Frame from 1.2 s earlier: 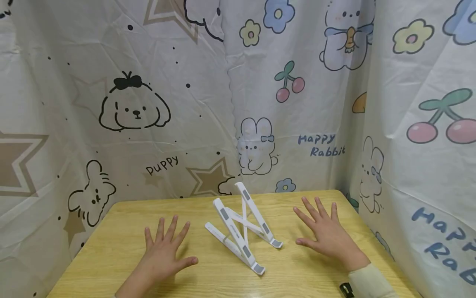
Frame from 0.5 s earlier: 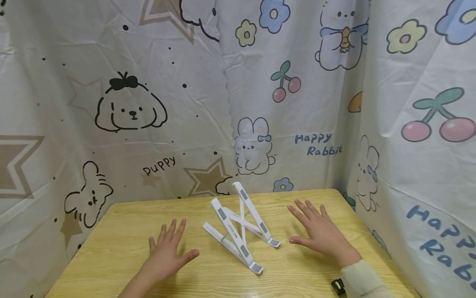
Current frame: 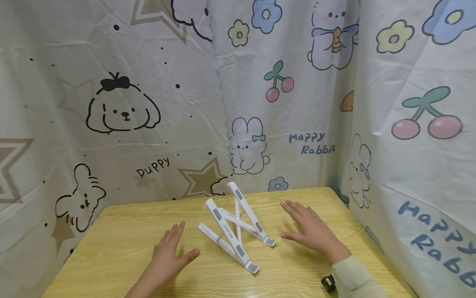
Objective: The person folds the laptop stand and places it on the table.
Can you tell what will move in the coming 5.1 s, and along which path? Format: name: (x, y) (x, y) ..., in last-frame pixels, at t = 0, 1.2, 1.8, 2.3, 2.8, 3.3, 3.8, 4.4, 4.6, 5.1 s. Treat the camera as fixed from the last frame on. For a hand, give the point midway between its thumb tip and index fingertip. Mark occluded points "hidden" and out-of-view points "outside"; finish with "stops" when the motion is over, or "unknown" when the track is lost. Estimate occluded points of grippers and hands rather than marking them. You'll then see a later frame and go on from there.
left hand: (192, 231) (206, 235) (216, 237) (226, 240) (230, 239) (231, 238) (228, 234) (220, 226) stops
right hand: (280, 217) (263, 209) (259, 209) (255, 212) (252, 216) (253, 217) (257, 221) (254, 225) stops

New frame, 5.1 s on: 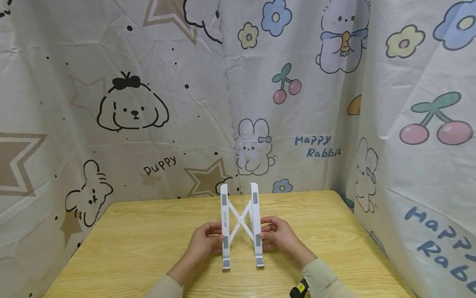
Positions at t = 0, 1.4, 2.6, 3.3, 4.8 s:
left hand: (224, 229) (226, 227) (230, 226) (233, 225) (235, 247)
right hand: (258, 226) (254, 226) (248, 224) (246, 225) (251, 187)

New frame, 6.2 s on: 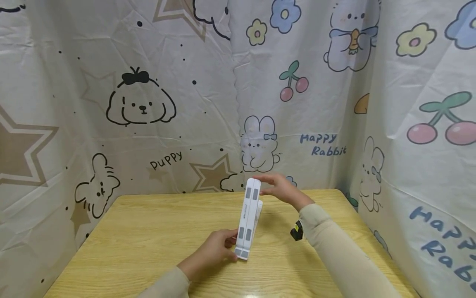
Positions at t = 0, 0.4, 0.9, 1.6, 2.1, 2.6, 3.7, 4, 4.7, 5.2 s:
white folding laptop stand: (248, 219) (253, 218) (253, 218) (258, 219) (257, 218) (259, 218) (262, 216) stops
left hand: (239, 241) (238, 238) (239, 238) (238, 235) (241, 238) (238, 234) (237, 226) (243, 220) (254, 211) (258, 212)
right hand: (254, 184) (262, 186) (262, 184) (271, 188) (270, 187) (273, 190) (275, 191) (280, 195) (293, 215) (294, 220)

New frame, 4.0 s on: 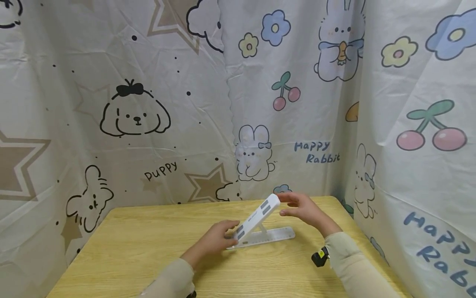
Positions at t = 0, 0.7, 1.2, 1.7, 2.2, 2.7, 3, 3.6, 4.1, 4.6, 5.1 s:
left hand: (239, 229) (250, 220) (253, 220) (253, 219) (252, 217) (250, 217) (247, 218) (248, 217) stops
right hand: (275, 203) (289, 223) (291, 228) (291, 229) (290, 232) (289, 236) (286, 237) (286, 243) (285, 250) (285, 241) (281, 248)

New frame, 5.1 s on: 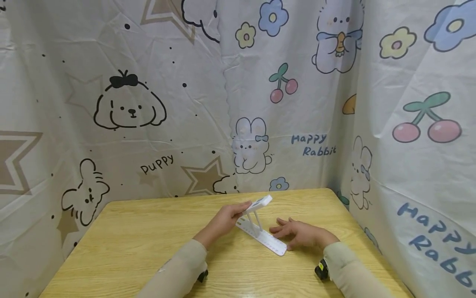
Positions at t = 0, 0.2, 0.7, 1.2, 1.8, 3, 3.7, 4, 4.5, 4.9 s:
white folding laptop stand: (257, 223) (256, 225) (254, 228) (255, 228) (249, 231) (242, 234) (239, 234) (238, 235) stops
left hand: (247, 207) (247, 208) (245, 208) (247, 206) (242, 207) (236, 208) (235, 208) stops
right hand: (277, 240) (275, 243) (270, 243) (267, 243) (258, 246) (248, 247) (243, 247) (241, 247) (240, 246) (242, 235)

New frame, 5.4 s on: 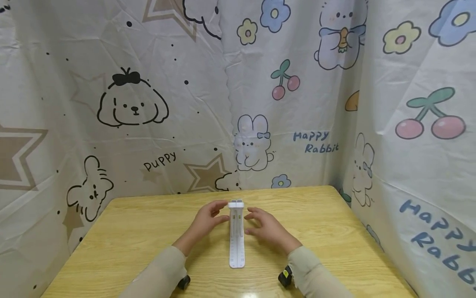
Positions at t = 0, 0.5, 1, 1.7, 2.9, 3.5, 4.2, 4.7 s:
left hand: (229, 208) (231, 217) (232, 224) (233, 226) (233, 218) (233, 214) (233, 211) (231, 208)
right hand: (245, 222) (241, 224) (241, 228) (242, 229) (242, 221) (241, 217) (239, 213) (240, 211)

